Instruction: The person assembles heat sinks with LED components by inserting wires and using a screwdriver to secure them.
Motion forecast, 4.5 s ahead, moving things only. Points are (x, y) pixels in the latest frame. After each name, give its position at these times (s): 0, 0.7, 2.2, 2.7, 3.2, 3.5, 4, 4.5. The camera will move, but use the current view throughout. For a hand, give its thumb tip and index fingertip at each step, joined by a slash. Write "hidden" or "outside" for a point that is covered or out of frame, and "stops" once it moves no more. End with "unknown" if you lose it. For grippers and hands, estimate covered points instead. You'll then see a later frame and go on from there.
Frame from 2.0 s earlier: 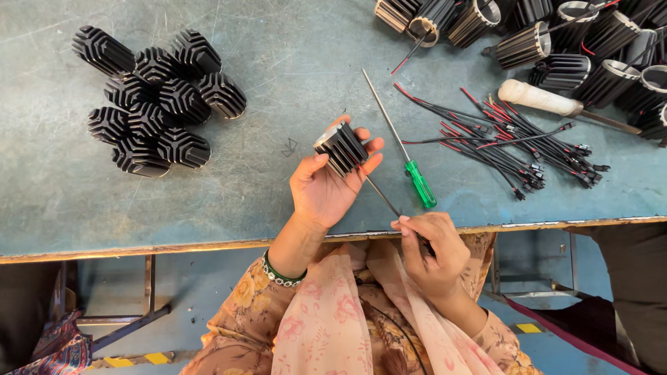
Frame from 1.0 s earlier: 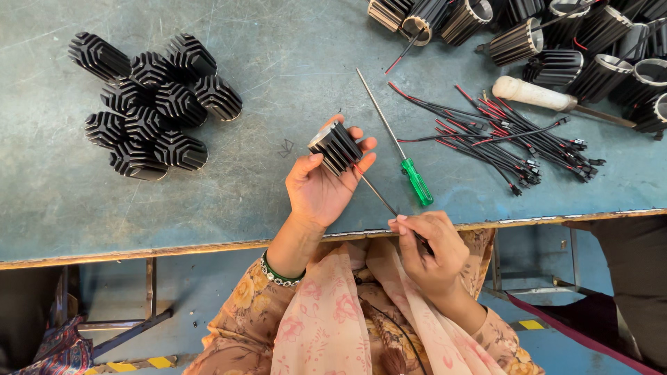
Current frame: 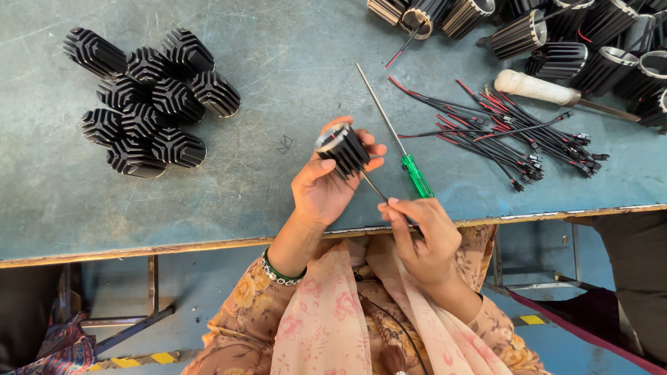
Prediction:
black finned cylindrical heat sink: (343, 149) (338, 150) (408, 176) outside outside (655, 65) (611, 93) (611, 93)
black and red connector wire: (376, 190) (378, 187) (425, 168) outside outside outside hidden hidden
left hand: (328, 163)/(348, 120) (332, 163)/(340, 120) (409, 196)/(400, 146) (356, 161)/(350, 137) (356, 156)/(355, 140) (356, 157)/(355, 141) (315, 149)/(313, 133) (230, 116)/(194, 84)
right hand: (393, 209)/(395, 201) (385, 200)/(396, 200) (431, 172)/(434, 167) outside outside outside (657, 73)/(637, 69) (565, 117)/(574, 101)

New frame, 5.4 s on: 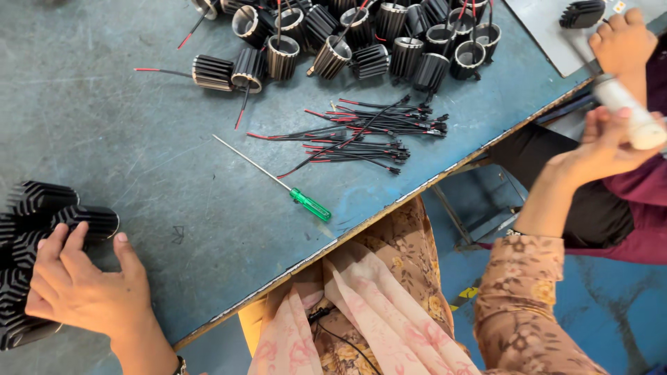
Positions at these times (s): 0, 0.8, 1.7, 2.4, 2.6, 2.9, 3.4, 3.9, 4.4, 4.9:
green-handled screwdriver: (278, 181) (278, 181) hidden (429, 198) (428, 203) (400, 205) (445, 204) (344, 241) (308, 237) (433, 210)
black finned cylindrical heat sink: hidden hidden (62, 319) (281, 241) (283, 240) (288, 237) (255, 221) (283, 223) (286, 227) (280, 239)
left hand: (118, 254)/(92, 247) (90, 264)/(33, 265) (108, 300)/(25, 325) (302, 251)/(264, 220) (311, 253)/(262, 213) (312, 248)/(270, 212) (234, 217)/(262, 205) (250, 220)/(285, 214) (258, 224)/(271, 215) (297, 244)/(270, 215)
right hand: (629, 112)/(653, 116) (393, 146)/(398, 138) unknown

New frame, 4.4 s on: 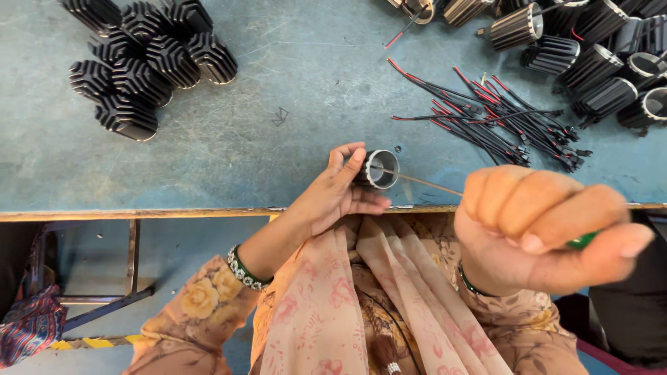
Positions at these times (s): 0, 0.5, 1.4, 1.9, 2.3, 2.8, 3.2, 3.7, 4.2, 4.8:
green-handled screwdriver: (455, 194) (557, 238) (447, 174) (429, 156) (417, 143) (404, 129) (426, 149) (432, 167) (438, 189) (453, 169)
black finned cylindrical heat sink: (375, 169) (373, 177) (378, 174) (350, 182) (354, 186) (359, 191) (363, 195) (392, 192) (401, 185) (413, 191)
left hand: (356, 151)/(364, 150) (382, 191)/(381, 149) (387, 194)/(383, 152) (374, 187)/(369, 158) (415, 182)/(388, 177) (381, 185)/(373, 159) (383, 202)/(384, 160) (407, 211)/(403, 149) (423, 213)/(404, 151) (417, 217)/(423, 182)
right hand: (656, 247)/(556, 238) outside/(650, 309) (606, 190)/(510, 226) (505, 158)/(465, 200) (459, 158)/(437, 192) (432, 135)/(433, 172) (451, 123)/(427, 166) (516, 154)/(486, 194) (515, 214)/(450, 227) (572, 135)/(522, 178)

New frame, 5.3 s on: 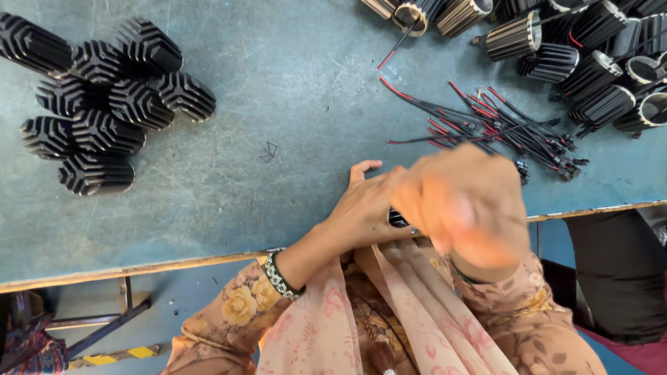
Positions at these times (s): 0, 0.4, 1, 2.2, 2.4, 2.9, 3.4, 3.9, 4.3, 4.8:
green-handled screwdriver: (467, 212) (476, 217) hidden (393, 231) (427, 241) (422, 169) (378, 222) (454, 235) (423, 224) (439, 218)
black finned cylindrical heat sink: (398, 217) (402, 208) (395, 199) (387, 208) (382, 211) (386, 199) (381, 208) (380, 211) (376, 198) (371, 204)
left hand: (414, 227)/(415, 185) (406, 223)/(412, 190) (407, 221)/(412, 189) (393, 223)/(399, 193) (387, 225)/(393, 196) (389, 215)/(391, 183) (390, 225)/(395, 192) (380, 233)/(395, 195) (383, 220)/(390, 178) (390, 212)/(384, 190)
right hand: (464, 208)/(452, 240) (659, 217)/(581, 243) (439, 332)/(449, 313) (484, 358)/(463, 322) (549, 332)/(513, 318) (554, 119)/(505, 162) (496, 350)/(463, 310) (600, 295)/(542, 283) (528, 226)/(492, 245) (441, 344)/(425, 324)

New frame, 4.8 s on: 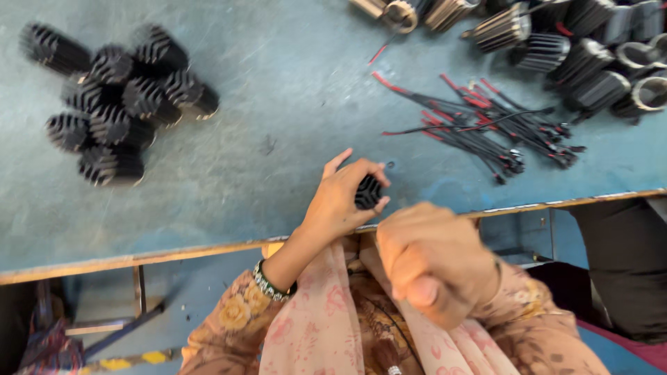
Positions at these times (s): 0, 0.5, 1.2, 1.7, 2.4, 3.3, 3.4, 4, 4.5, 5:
green-handled screwdriver: (423, 188) (437, 184) (426, 266) (429, 270) (433, 277) hidden hidden (644, 273) (506, 292) (500, 281)
black finned cylindrical heat sink: (367, 193) (378, 189) (380, 203) (385, 202) (375, 204) (370, 206) (371, 205) (376, 198) stops
left hand: (386, 200)/(379, 179) (387, 196)/(388, 175) (384, 219)/(389, 200) (391, 216)/(395, 195) (380, 220)/(384, 201) (396, 209)/(392, 189) (397, 217)/(391, 196) (391, 215)/(389, 188) (388, 211)/(392, 186) (389, 216)/(386, 190)
right hand: (419, 290)/(410, 286) (528, 158)/(495, 185) (495, 359)/(483, 328) (507, 182)/(476, 191) (507, 364)/(464, 333) (430, 264)/(410, 214) (440, 318)/(417, 261) (644, 371)/(587, 353) outside outside/(603, 366)

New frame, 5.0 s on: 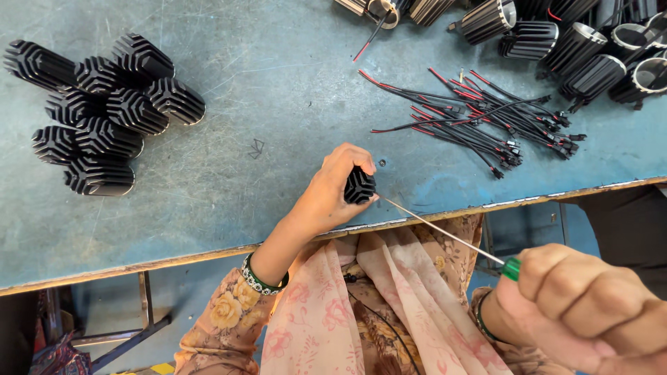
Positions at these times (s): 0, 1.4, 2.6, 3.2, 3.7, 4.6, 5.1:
green-handled screwdriver: (485, 254) (459, 227) (389, 175) (397, 204) (401, 190) (408, 169) (406, 214)
black finned cylindrical heat sink: (359, 185) (359, 184) (372, 178) (373, 181) (368, 188) (380, 186) (374, 194)
left hand: (374, 199)/(367, 171) (374, 195)/(370, 166) (387, 179)/(379, 167) (387, 187)/(381, 174) (386, 190)/(379, 166) (386, 197)/(385, 178) (390, 206)/(384, 188)
right hand: outside/(594, 333) outside/(577, 291) (512, 189)/(459, 188) (516, 255)/(486, 260) (387, 134)/(388, 172) (550, 137)/(504, 169) (422, 315)/(434, 300)

